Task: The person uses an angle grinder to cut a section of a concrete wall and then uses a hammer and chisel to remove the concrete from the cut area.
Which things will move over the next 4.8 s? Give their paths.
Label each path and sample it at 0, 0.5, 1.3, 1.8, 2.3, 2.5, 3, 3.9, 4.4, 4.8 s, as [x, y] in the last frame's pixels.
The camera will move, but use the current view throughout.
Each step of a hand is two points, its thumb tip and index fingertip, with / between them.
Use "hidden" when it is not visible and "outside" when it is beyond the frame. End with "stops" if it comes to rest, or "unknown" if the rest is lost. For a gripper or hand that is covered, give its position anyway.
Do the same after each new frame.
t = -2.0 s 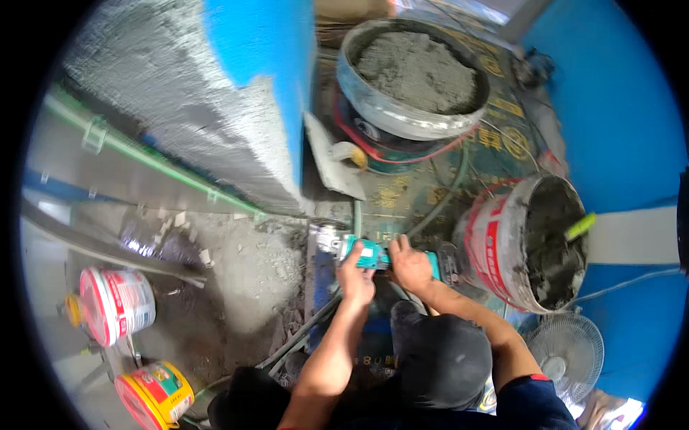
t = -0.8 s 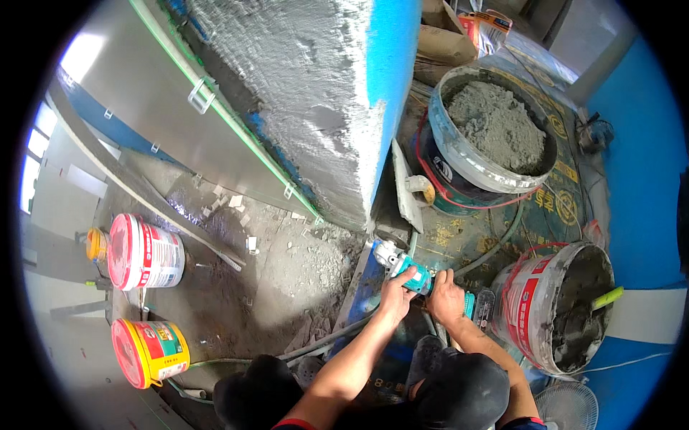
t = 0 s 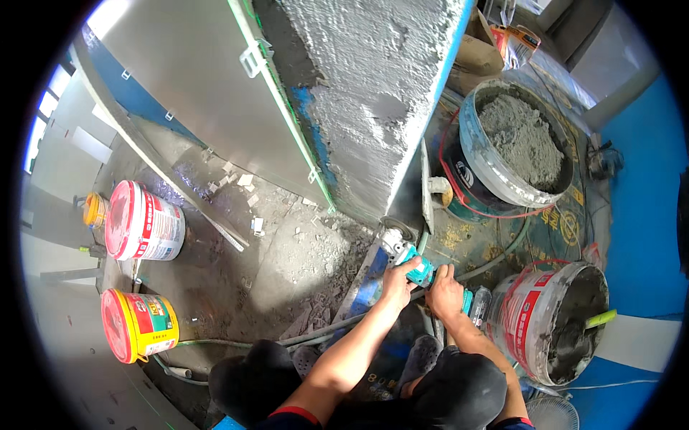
teal cordless angle grinder: [428, 275] [428, 274] [429, 269] [431, 266] [431, 264] [428, 264] [428, 264] [428, 259] [446, 257] [441, 256]
left hand: [417, 259]/[416, 255] [421, 259]/[421, 257] [420, 255]/[421, 252] [422, 252]/[424, 250] [421, 249]/[421, 244] [419, 248]/[420, 244] [420, 247]/[418, 244] [419, 244]/[417, 239] [431, 244]/[430, 239] [431, 244]/[430, 237]
right hand: [434, 287]/[442, 274] [436, 289]/[445, 274] [435, 282]/[446, 267] [441, 279]/[449, 264] [441, 272]/[449, 262] [441, 272]/[448, 261] [442, 273]/[448, 263] [443, 271]/[449, 256] [454, 269]/[460, 252] [454, 265]/[459, 252]

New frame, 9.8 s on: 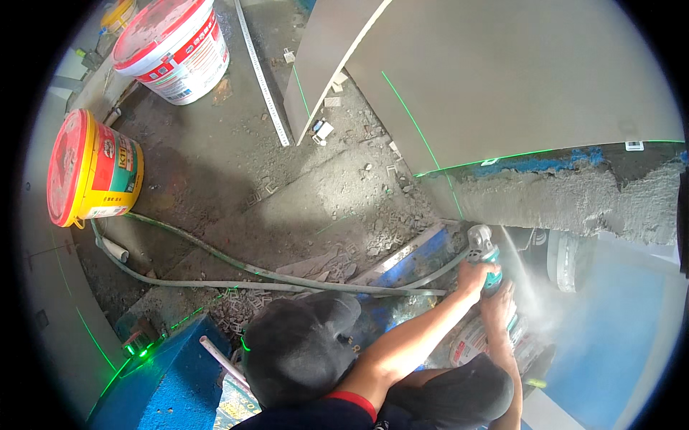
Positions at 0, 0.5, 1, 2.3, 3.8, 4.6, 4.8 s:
teal cordless angle grinder: [491, 275] [494, 276] [497, 279] [500, 278] [505, 282] stops
left hand: [496, 268]/[490, 255] [498, 267]/[492, 255] [501, 269]/[495, 257] [506, 271]/[502, 261] [510, 274]/[504, 263] stops
right hand: [485, 290]/[503, 283] [492, 295]/[505, 285] [494, 296]/[508, 286] [498, 297]/[512, 287] [501, 300]/[515, 292] [505, 300]/[517, 290] [504, 300]/[519, 285]

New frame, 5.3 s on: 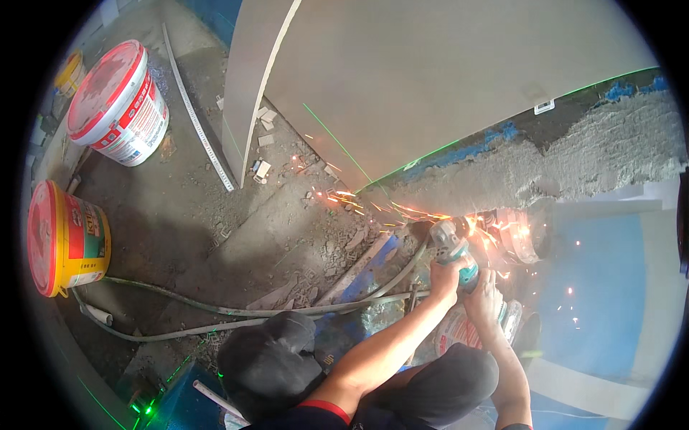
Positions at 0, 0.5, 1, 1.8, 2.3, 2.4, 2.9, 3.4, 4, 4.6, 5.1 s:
teal cordless angle grinder: [466, 271] [459, 268] [466, 269] [473, 270] [478, 270] [477, 270] [479, 271] [482, 271] [489, 270] stops
left hand: [464, 259]/[458, 250] [465, 260]/[458, 250] [468, 261]/[454, 254] [477, 261]/[455, 255] [480, 263]/[467, 254] [479, 264]/[466, 254] [481, 262]/[469, 254] [486, 263]/[463, 257] [493, 262]/[471, 256] [494, 260]/[473, 255] [498, 260]/[473, 257]
right hand: [469, 287]/[478, 275] [466, 288]/[475, 276] [470, 289]/[482, 275] [475, 289]/[487, 276] [479, 290]/[492, 274] [478, 290]/[492, 273] [479, 291]/[493, 275] [481, 291]/[494, 274] [483, 293]/[502, 272] [484, 292]/[503, 270] [490, 289]/[506, 276]

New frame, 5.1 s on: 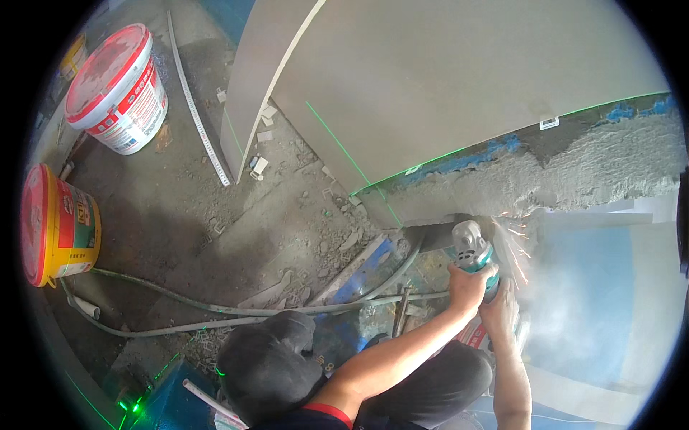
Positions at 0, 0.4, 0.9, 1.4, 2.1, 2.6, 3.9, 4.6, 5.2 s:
teal cordless angle grinder: [488, 275] [491, 275] [496, 274] [499, 276] [503, 276] [505, 276] [512, 279] [519, 280] [528, 276]
left hand: [493, 267]/[468, 263] [495, 267]/[470, 263] [500, 268]/[473, 263] [505, 267]/[478, 263] [510, 268]/[481, 262] [513, 268]/[486, 264] [520, 271]/[494, 264] [529, 271]/[500, 266] [536, 272]/[514, 265]
right hand: [483, 294]/[499, 282] [485, 298]/[503, 282] [489, 297]/[506, 281] [492, 296]/[508, 284] [500, 296]/[514, 281] [501, 300]/[517, 283] [506, 302]/[524, 285] [512, 303]/[531, 286] [520, 300]/[540, 285]

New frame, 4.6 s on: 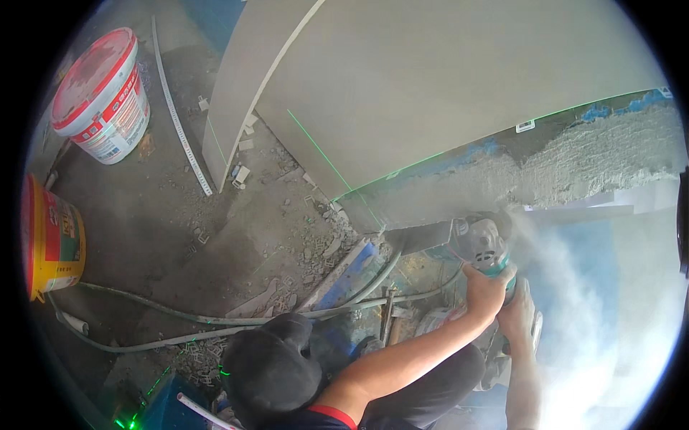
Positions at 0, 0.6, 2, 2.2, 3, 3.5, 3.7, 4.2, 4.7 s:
teal cordless angle grinder: [502, 275] [510, 271] [507, 426] outside [406, 409] hidden hidden hidden [434, 396]
left hand: [511, 265]/[481, 262] [518, 266]/[495, 261] [484, 289]/[472, 290] [477, 289]/[468, 291] [403, 288]/[396, 288] [387, 311]/[374, 315] [377, 315]/[368, 321] [425, 320]/[412, 322] [577, 354]/[570, 350]
right hand: [496, 297]/[513, 280] [504, 294]/[522, 278] [501, 424]/[500, 423] [468, 428]/[466, 426] [402, 411]/[395, 412] [403, 356]/[398, 351] [383, 321]/[384, 315] [378, 328]/[384, 322] [378, 344]/[388, 338]

